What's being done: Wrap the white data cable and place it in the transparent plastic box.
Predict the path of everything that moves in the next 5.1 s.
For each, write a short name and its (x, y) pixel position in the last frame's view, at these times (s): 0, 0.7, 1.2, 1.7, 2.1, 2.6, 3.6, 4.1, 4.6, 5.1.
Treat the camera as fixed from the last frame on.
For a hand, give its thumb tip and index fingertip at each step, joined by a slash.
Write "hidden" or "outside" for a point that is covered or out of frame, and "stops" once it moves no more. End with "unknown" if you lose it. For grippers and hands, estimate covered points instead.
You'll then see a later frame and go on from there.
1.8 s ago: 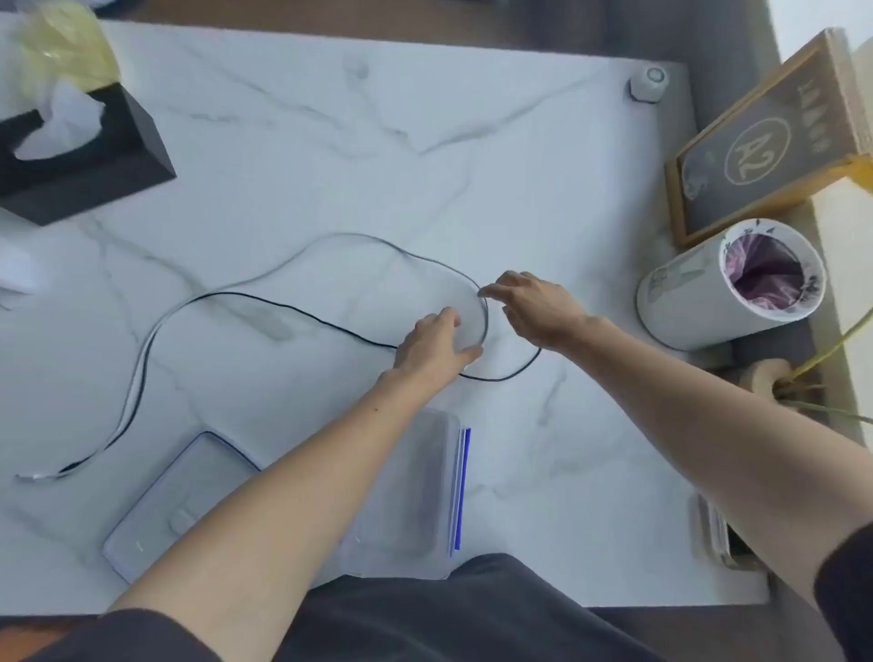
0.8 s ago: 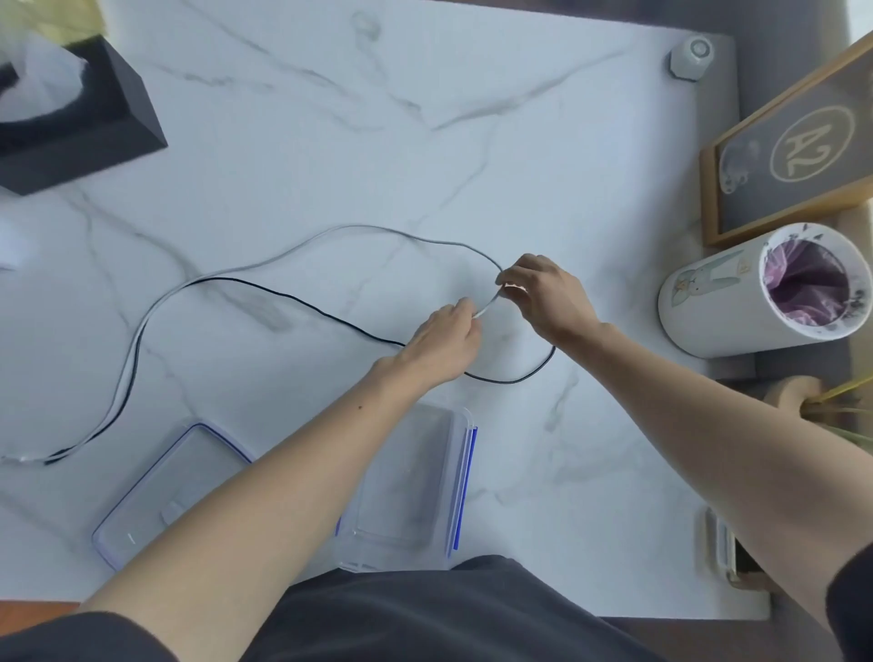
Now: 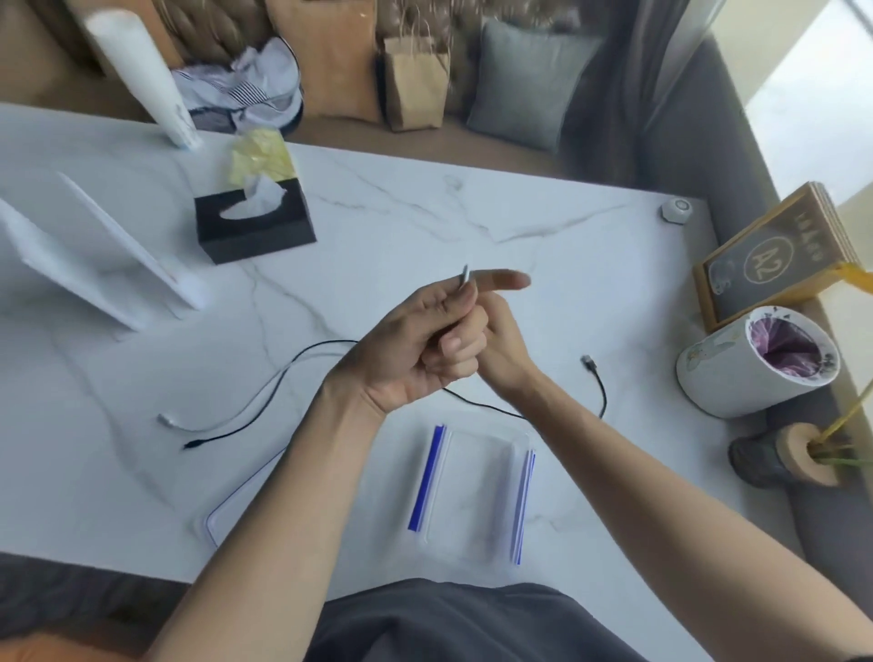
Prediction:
white data cable: (327, 355) (415, 346) (376, 232) (365, 305) (363, 332) (361, 353) (334, 279) (347, 331) (362, 408) (364, 327)
left hand: (479, 286)/(523, 290) (276, 245)/(306, 223) (326, 323)/(404, 361) (281, 247)/(340, 236) (254, 242)/(300, 228) (332, 323)/(408, 369) (256, 232)/(317, 191) (340, 307)/(378, 289) (336, 402)/(416, 440) (315, 284)/(380, 265)
right hand: (447, 307)/(442, 327) (408, 362)/(411, 379) (344, 230)/(353, 244) (340, 322)/(333, 359) (380, 362)/(389, 382) (331, 293)/(333, 287) (353, 350)/(363, 382) (361, 336)/(374, 347) (329, 329)/(341, 331) (341, 344)/(346, 366)

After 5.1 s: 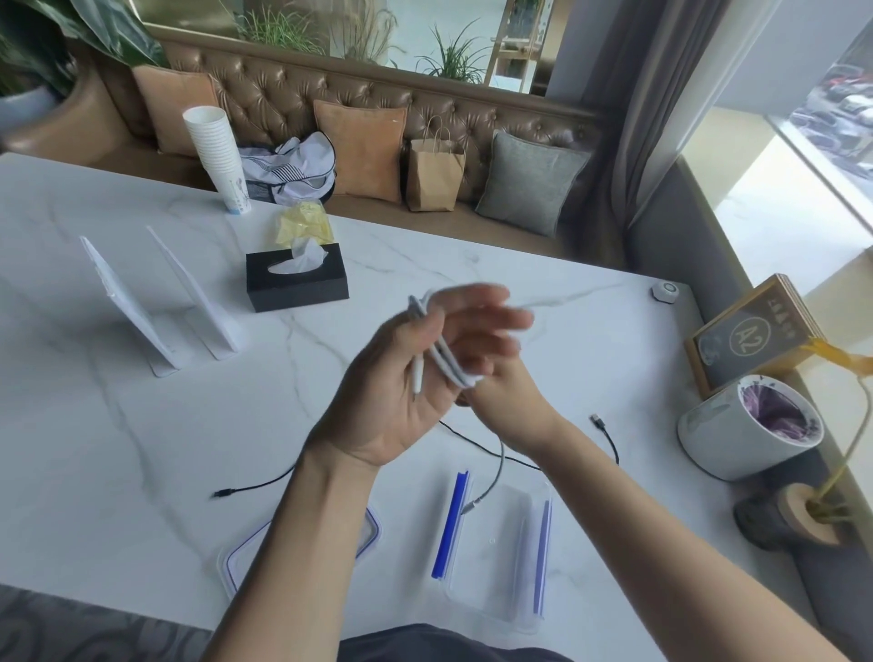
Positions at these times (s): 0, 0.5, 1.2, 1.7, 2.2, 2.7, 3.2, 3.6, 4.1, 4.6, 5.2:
white data cable: (443, 358) (381, 298) (450, 405) (442, 360) (394, 314) (415, 355) (432, 375) (445, 390) (464, 390) (478, 380) (472, 365)
left hand: (460, 307)/(514, 295) (408, 297)/(415, 266) (479, 365)/(505, 421) (457, 310)/(517, 322) (412, 293)/(447, 290) (408, 298)/(457, 320) (441, 324)/(488, 358) (459, 317)/(464, 401) (463, 321)/(457, 396) (476, 337)/(467, 349) (431, 317)/(456, 312)
right hand: (438, 365)/(450, 379) (447, 375)/(457, 393) (447, 317)/(464, 306) (456, 353)/(447, 359) (445, 379)/(440, 384) (483, 358)/(490, 352) (471, 357)/(478, 360) (458, 336)/(455, 346) (465, 338)/(469, 353) (476, 318)/(487, 345) (476, 338)/(466, 344)

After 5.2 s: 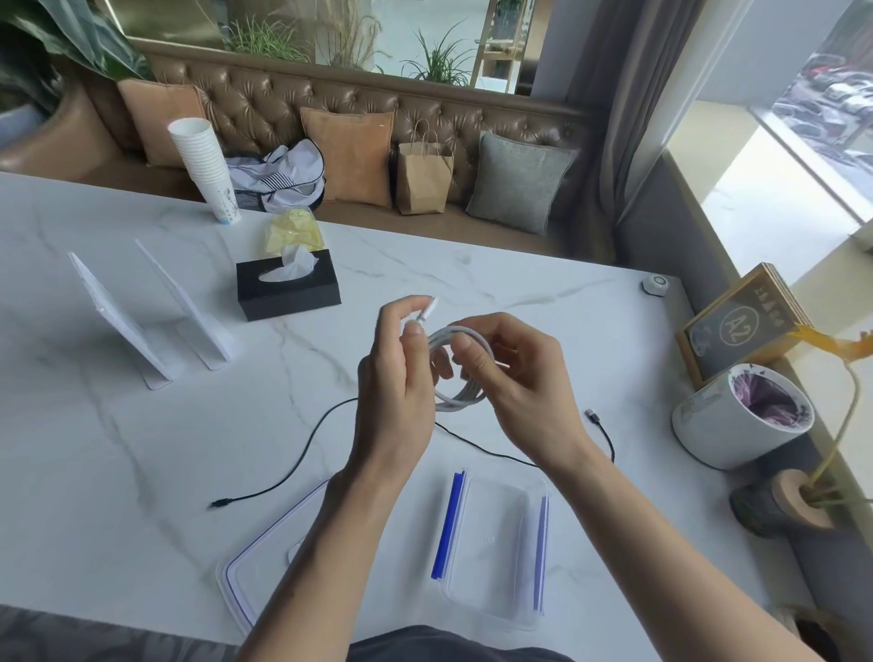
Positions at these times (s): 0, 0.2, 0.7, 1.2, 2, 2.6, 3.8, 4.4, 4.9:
white data cable: (457, 366) (464, 359) (466, 347) (457, 355) (474, 374) (487, 385) (506, 489) (497, 504) (489, 501)
left hand: (415, 320)/(440, 314) (444, 313)/(471, 342) (445, 318)/(471, 342) (436, 324)/(463, 316) (461, 341)/(482, 351) (471, 352)/(494, 362) (491, 490)/(498, 475) (487, 531)/(500, 512) (485, 530)/(492, 500)
right hand: (460, 339)/(451, 346) (477, 321)/(464, 327) (481, 308)/(466, 314) (474, 343)/(458, 332) (532, 322)/(528, 333) (545, 315)/(530, 322) (519, 488)/(520, 480) (514, 495)/(507, 490) (509, 498)/(496, 488)

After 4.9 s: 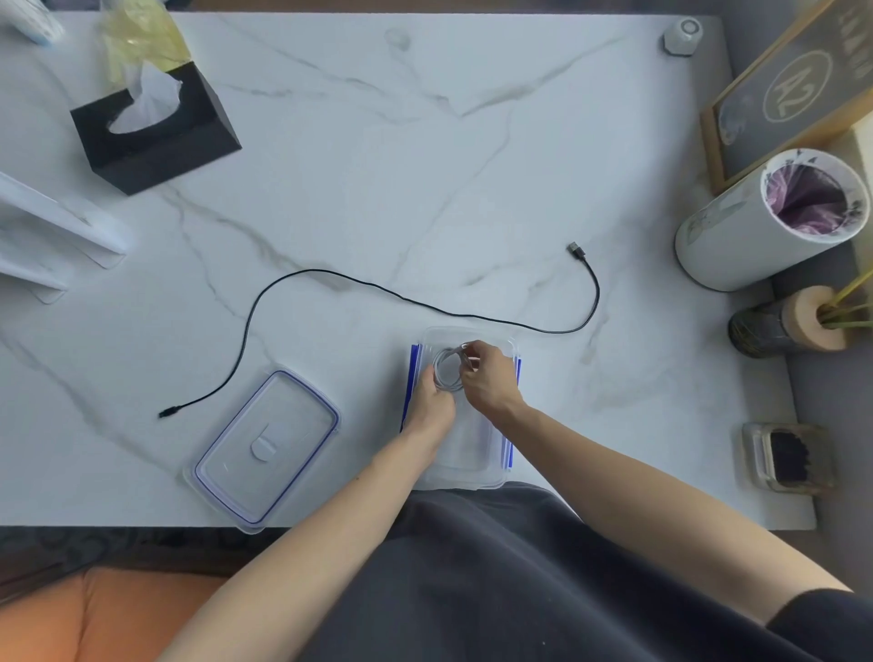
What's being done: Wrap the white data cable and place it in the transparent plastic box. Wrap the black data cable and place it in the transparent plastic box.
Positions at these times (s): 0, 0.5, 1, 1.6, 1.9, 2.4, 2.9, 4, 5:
black data cable: (366, 283) (366, 283) (366, 283) (366, 283) (366, 273) (391, 276) (361, 266) (199, 237) (326, 448)
left hand: (445, 405)/(456, 369) (448, 395)/(453, 360) (439, 322)/(445, 309) (424, 309)/(432, 295) (417, 313)/(410, 310) (368, 298)/(360, 314) (370, 274)/(354, 285) (216, 245)/(232, 278) (230, 181)/(319, 174)
right hand: (473, 364)/(460, 354) (471, 365)/(457, 355) (515, 322)/(505, 313) (490, 318)/(486, 310) (498, 321)/(486, 325) (543, 266)/(533, 268) (438, 251)/(451, 162) (492, 141)/(479, 137) (339, 183)/(334, 199)

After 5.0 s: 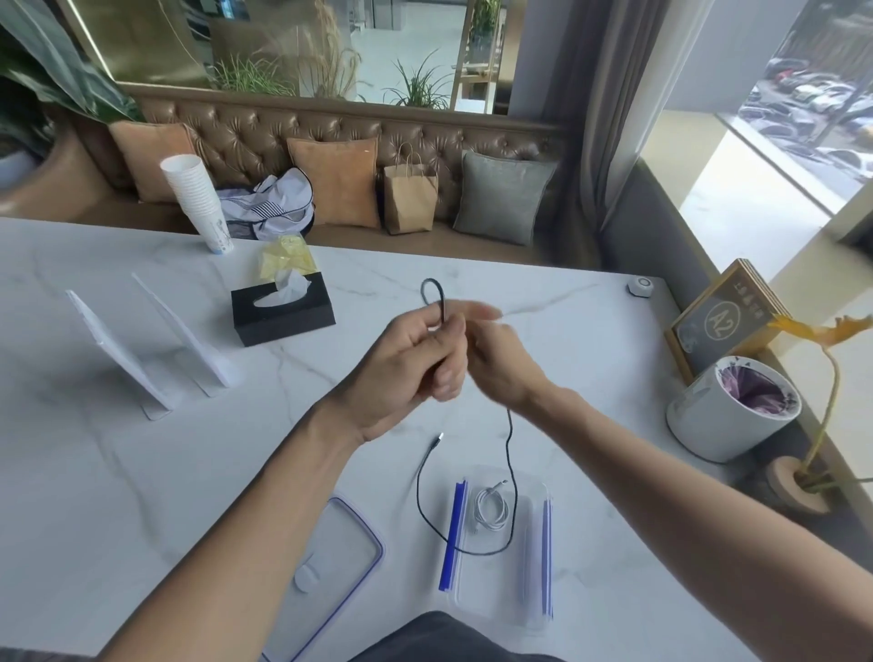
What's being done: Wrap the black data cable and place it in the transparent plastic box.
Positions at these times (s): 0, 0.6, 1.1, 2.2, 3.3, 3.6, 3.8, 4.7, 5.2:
black data cable: (510, 430) (520, 397) (486, 378) (429, 363) (424, 379) (427, 373) (416, 298) (428, 382) (392, 284)
left hand: (463, 320)/(496, 322) (431, 313)/(469, 335) (438, 296)/(496, 299) (454, 364)/(497, 392) (449, 362)/(475, 395) (443, 316)/(506, 335) (411, 254)/(461, 233) (456, 347)/(502, 377) (414, 279)/(426, 246)
right hand: (460, 337)/(452, 347) (445, 329)/(455, 330) (440, 311)/(442, 319) (426, 303)/(442, 312) (437, 302)/(452, 307) (426, 285)/(443, 318) (422, 323)/(427, 356) (437, 294)/(443, 312) (421, 344)/(418, 362)

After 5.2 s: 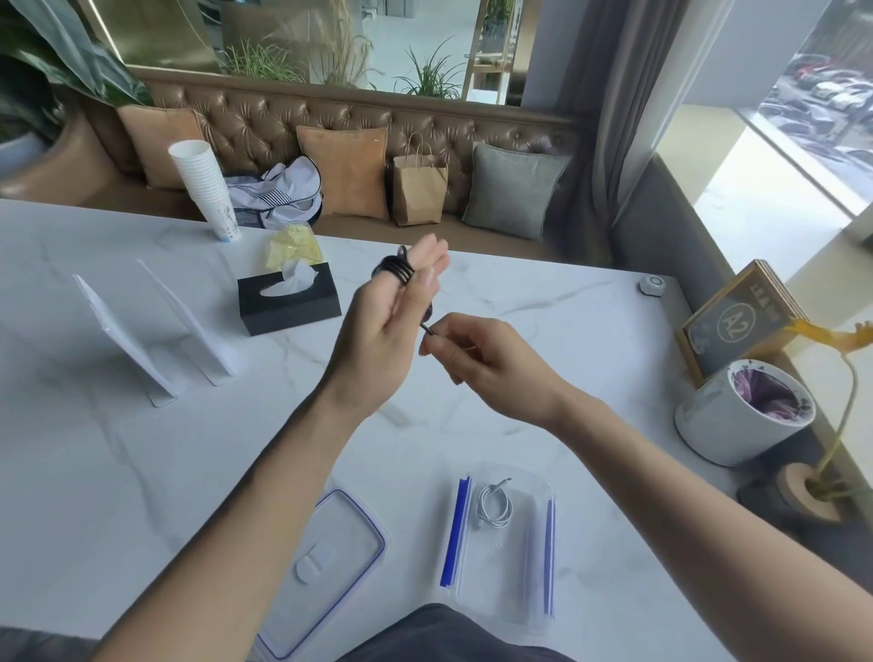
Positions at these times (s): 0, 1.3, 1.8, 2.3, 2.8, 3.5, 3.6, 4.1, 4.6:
black data cable: (402, 277) (453, 335) (476, 359) (466, 335) (469, 333) (460, 319) (462, 319) (464, 324) (478, 340)
left hand: (427, 273)/(440, 239) (465, 333)/(469, 364) (447, 321)/(461, 330) (434, 303)/(445, 258) (433, 306)/(461, 317) (446, 289)/(472, 313) (450, 290)/(471, 311) (444, 290)/(470, 288) (464, 314)/(483, 304)
right hand: (432, 340)/(428, 358) (465, 303)/(480, 323) (464, 310)/(478, 316) (467, 317)/(464, 311) (473, 311)/(466, 305) (475, 289)/(463, 285) (483, 285)/(465, 286) (466, 315)/(453, 294) (502, 293)/(494, 303)

